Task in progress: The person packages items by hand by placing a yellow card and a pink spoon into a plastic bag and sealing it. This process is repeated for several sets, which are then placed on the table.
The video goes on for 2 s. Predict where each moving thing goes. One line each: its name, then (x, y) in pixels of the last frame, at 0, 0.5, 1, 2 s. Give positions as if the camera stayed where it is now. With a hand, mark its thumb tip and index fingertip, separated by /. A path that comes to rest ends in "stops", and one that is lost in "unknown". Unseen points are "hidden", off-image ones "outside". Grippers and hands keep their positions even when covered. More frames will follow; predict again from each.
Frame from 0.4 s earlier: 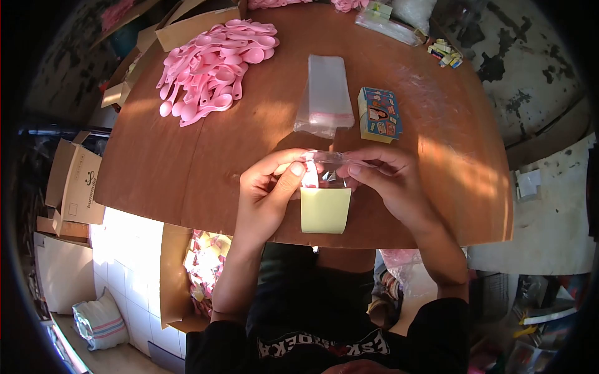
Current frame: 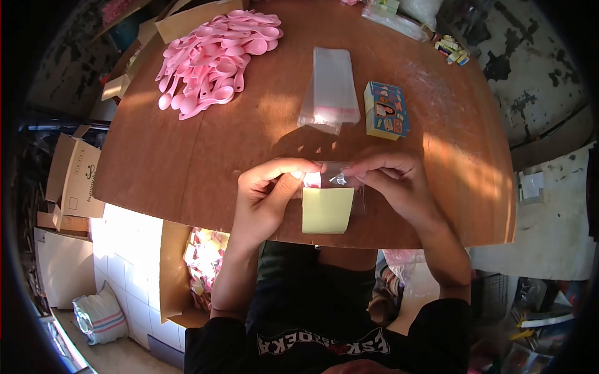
clear plastic bag with yellow card and pink spoon: (327, 199) (323, 199) (224, 277) hidden
left hand: (298, 171)/(315, 166) (307, 183)/(313, 165) (230, 280)/(227, 256) (328, 243)/(323, 204)
right hand: (359, 173)/(348, 173) (353, 184)/(344, 173) (350, 180)/(343, 170) (329, 107)/(330, 104)

